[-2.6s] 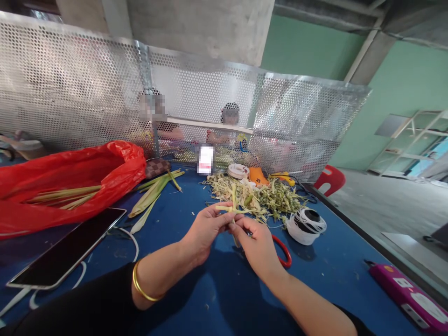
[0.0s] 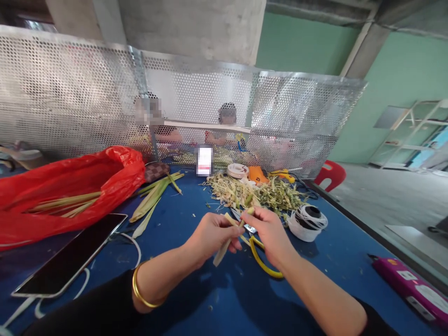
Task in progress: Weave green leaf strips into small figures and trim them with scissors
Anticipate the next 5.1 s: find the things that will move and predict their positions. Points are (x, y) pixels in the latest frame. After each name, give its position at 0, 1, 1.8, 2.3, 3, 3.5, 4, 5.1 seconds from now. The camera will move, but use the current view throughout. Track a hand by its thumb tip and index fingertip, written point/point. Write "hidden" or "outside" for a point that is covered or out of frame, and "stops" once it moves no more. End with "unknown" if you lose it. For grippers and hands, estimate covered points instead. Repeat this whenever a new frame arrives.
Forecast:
woven leaf figure: (237, 229) (233, 210) (231, 211) (234, 215) (245, 207) (240, 210) (235, 208) (241, 218)
left hand: (249, 228)/(246, 235) (230, 200)/(241, 206) (241, 215)/(234, 221) (240, 208)/(235, 222) (247, 218)/(246, 207) (243, 215)/(240, 209) (236, 213)/(232, 205) (241, 210)/(248, 212)
right hand: (243, 213)/(245, 222) (238, 217)/(234, 222) (244, 217)/(246, 228) (240, 219)/(236, 220) (247, 212)/(244, 205) (243, 217)/(238, 213) (236, 222)/(245, 239) (247, 207)/(249, 216)

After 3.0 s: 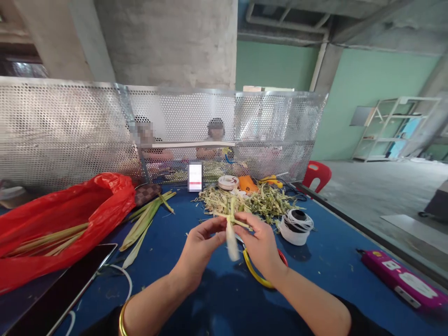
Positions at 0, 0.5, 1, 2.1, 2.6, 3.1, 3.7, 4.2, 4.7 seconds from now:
woven leaf figure: (230, 220) (226, 224) (222, 223) (228, 232) (228, 232) (230, 240) (228, 241) (219, 225) (221, 227)
left hand: (232, 232)/(231, 221) (228, 230)/(226, 223) (223, 228)/(219, 220) (227, 225)/(235, 225) (235, 238)/(237, 234) (238, 239)/(236, 238) (241, 242)/(238, 245) (217, 217)/(221, 220) (226, 226)/(225, 221)
right hand: (233, 225)/(230, 218) (230, 231)/(225, 227) (224, 237)/(234, 253) (232, 220)/(236, 229) (230, 223)/(236, 232) (232, 224)/(239, 235) (232, 226)/(239, 237) (240, 214)/(238, 223) (219, 236)/(223, 253)

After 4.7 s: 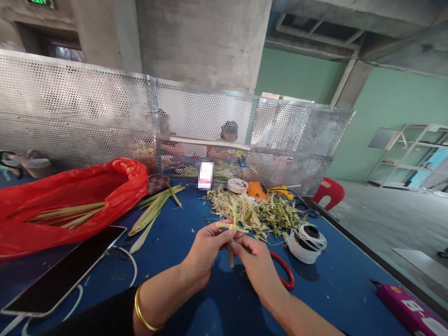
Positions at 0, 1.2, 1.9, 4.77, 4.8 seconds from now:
woven leaf figure: (233, 229) (233, 231) (242, 257) (205, 264) (205, 264)
left hand: (239, 228)/(236, 224) (239, 233)/(237, 232) (249, 261)/(250, 262) (191, 219)/(193, 217) (190, 219)/(192, 217)
right hand: (231, 237)/(232, 255) (240, 241)/(240, 254) (240, 237)/(241, 246) (207, 301)/(220, 315) (197, 301)/(213, 309)

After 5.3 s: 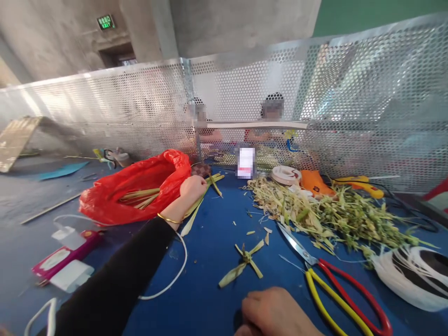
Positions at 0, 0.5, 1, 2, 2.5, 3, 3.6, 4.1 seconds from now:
pale green leaf strip: (190, 222) (190, 222) (190, 224) (291, 257) (290, 257) (292, 260) (296, 250) (290, 237)
left hand: (207, 184)/(206, 186) (217, 191)/(215, 189) (197, 220)/(195, 221) (301, 246)/(286, 242) (291, 246)/(289, 242) (292, 249)/(287, 240) (295, 245)/(291, 236) (272, 217)/(245, 180)
right hand: (233, 335)/(250, 326) (241, 327)/(254, 330) (237, 332)/(250, 331) (290, 255)/(294, 267) (295, 252)/(290, 263) (291, 258)/(300, 273) (301, 253)/(305, 274) (308, 247)/(308, 254)

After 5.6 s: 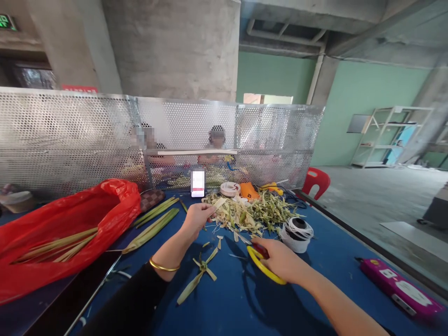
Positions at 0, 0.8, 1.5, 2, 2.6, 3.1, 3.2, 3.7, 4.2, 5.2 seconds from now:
pale green leaf strip: (219, 204) (230, 212) (234, 212) (229, 216) (241, 222) (246, 233) (238, 219) (231, 209) (227, 219) (215, 249)
red and yellow scissors: (254, 249) (250, 236) (250, 236) (251, 236) (260, 227) (263, 225) (265, 223) (258, 236) (257, 236) (264, 253)
left hand: (217, 207)/(216, 213) (230, 214)/(229, 221) (233, 214)/(231, 220) (233, 213)/(230, 217) (240, 216)/(235, 218) (243, 230)/(241, 233) (237, 217)/(235, 222) (230, 205)/(229, 216) unknown
right hand: (262, 260)/(249, 243) (244, 244)/(245, 236) (244, 242)/(243, 240) (244, 242)/(244, 235) (249, 233)/(254, 223) (254, 230)/(256, 222) (256, 225)/(258, 220) (250, 240)/(250, 230) (248, 240)/(248, 236) (216, 265)/(227, 257)

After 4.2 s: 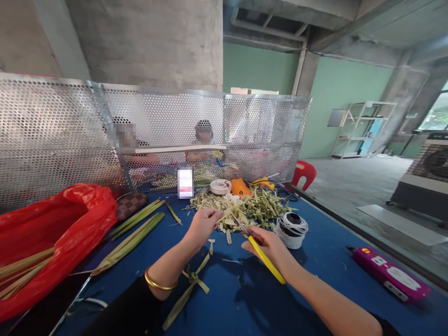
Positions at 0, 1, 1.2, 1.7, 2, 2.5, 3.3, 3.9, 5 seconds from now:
pale green leaf strip: (217, 223) (204, 264) (211, 281) (211, 281) (212, 281) (214, 289) (211, 283) (212, 282) (210, 278)
red and yellow scissors: (252, 239) (259, 260) stops
right hand: (242, 244)/(242, 239) (205, 284)/(219, 271) (201, 295)/(218, 297) (212, 277)/(214, 287) (214, 276)/(217, 286) (218, 279)/(216, 283) (226, 293)/(216, 303) (227, 295)/(219, 300) (215, 287)/(221, 303)

